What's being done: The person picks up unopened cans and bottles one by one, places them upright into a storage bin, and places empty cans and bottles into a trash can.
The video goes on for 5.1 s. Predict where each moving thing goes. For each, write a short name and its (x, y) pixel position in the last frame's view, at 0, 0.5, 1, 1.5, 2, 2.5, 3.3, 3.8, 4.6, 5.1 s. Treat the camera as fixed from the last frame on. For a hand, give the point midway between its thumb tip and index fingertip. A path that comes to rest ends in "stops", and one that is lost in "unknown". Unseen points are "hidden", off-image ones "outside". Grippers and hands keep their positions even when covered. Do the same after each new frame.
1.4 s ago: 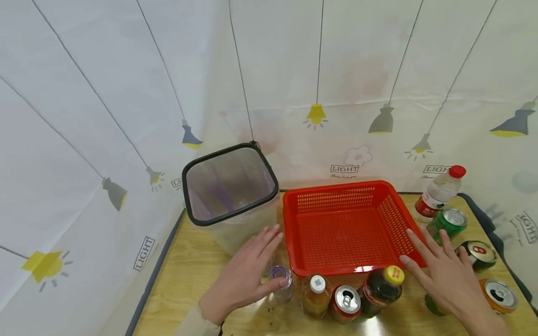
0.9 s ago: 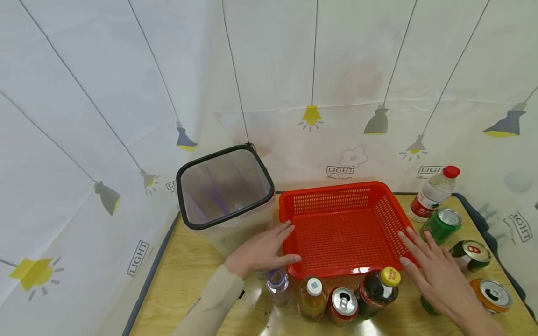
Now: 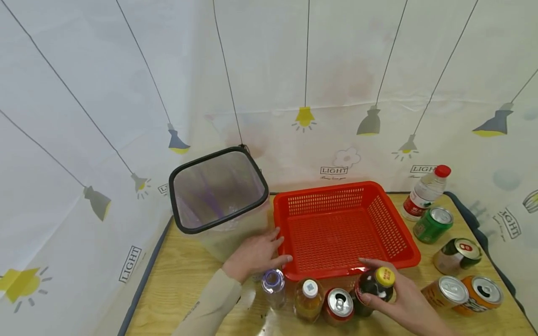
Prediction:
cola bottle with yellow cap: (372, 291) (380, 290) (401, 253) (379, 206) (368, 197) (362, 197) (364, 202) stops
right hand: (356, 272) (367, 273) (391, 231) (375, 188) (365, 177) (358, 178) (367, 174) (388, 181) (454, 163) (453, 155)

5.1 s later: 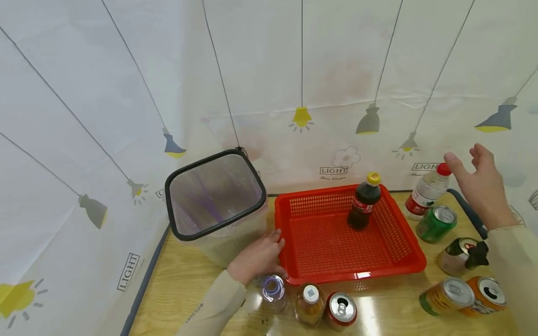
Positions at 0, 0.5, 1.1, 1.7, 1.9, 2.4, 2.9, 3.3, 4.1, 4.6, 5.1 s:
water bottle with red cap: (427, 191) (427, 191) (425, 192) (433, 190) (437, 184) (460, 166) (455, 175) (432, 195) (382, 227) (376, 231) (376, 227)
right hand: (456, 153) (439, 167) (428, 177) (425, 175) (430, 169) (453, 149) (449, 161) (429, 182) (376, 213) (367, 215) (368, 212)

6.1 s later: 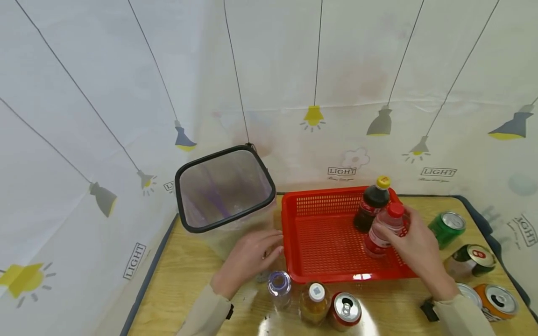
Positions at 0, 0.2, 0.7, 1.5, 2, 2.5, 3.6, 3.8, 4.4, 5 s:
slim pink can: hidden (260, 263) (260, 263) (260, 263) (257, 261) (259, 258) (271, 246) (279, 241) (309, 227) (311, 214)
left hand: (283, 239) (274, 240) (256, 248) (252, 254) (257, 251) (266, 249) (280, 239) (288, 235) (318, 220) (316, 206)
right hand: (383, 213) (387, 213) (396, 218) (401, 234) (393, 243) (397, 243) (390, 250) (389, 253) stops

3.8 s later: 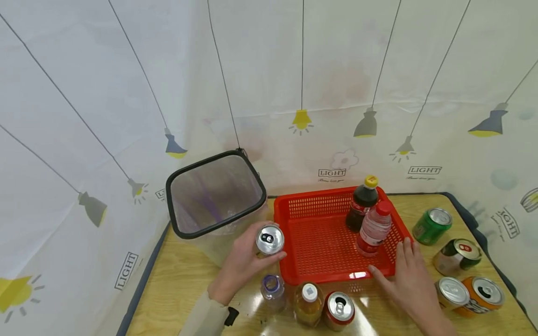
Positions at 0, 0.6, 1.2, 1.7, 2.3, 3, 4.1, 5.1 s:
slim pink can: (271, 243) (300, 228) (303, 216) (302, 214) (301, 214) hidden (296, 214) (296, 214)
left hand: (281, 237) (309, 220) (308, 208) (305, 206) (303, 205) (311, 212) (274, 245) (285, 277)

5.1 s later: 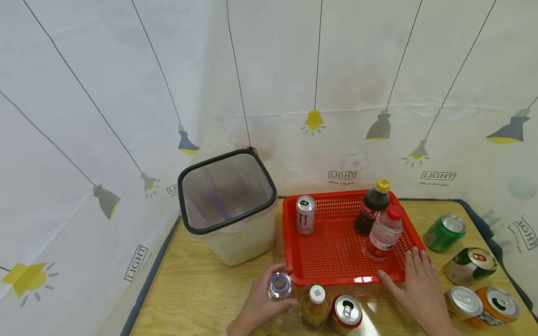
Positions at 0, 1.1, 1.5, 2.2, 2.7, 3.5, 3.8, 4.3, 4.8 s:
clear uncapped bottle with purple neck: (281, 287) (232, 206) (212, 191) (208, 195) (214, 204) hidden hidden hidden hidden
left hand: (292, 277) (246, 197) (223, 175) (217, 183) (218, 187) (201, 200) (200, 204) unknown
right hand: (389, 257) (389, 257) (390, 256) (391, 256) (391, 256) (391, 254) (390, 255) (366, 284) (341, 302)

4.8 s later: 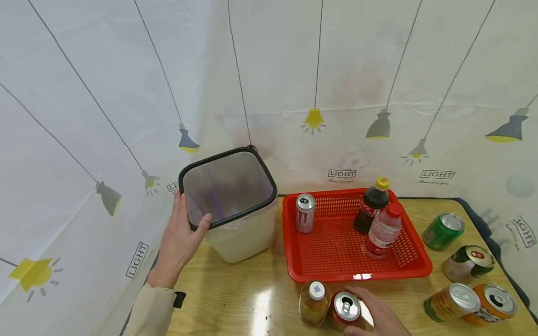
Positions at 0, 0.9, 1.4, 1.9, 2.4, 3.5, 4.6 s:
opened red soda can: (346, 311) (365, 288) (345, 205) (255, 164) (242, 182) (241, 209) (241, 209)
right hand: (340, 299) (355, 277) (342, 199) (253, 162) (238, 179) (304, 191) (371, 249)

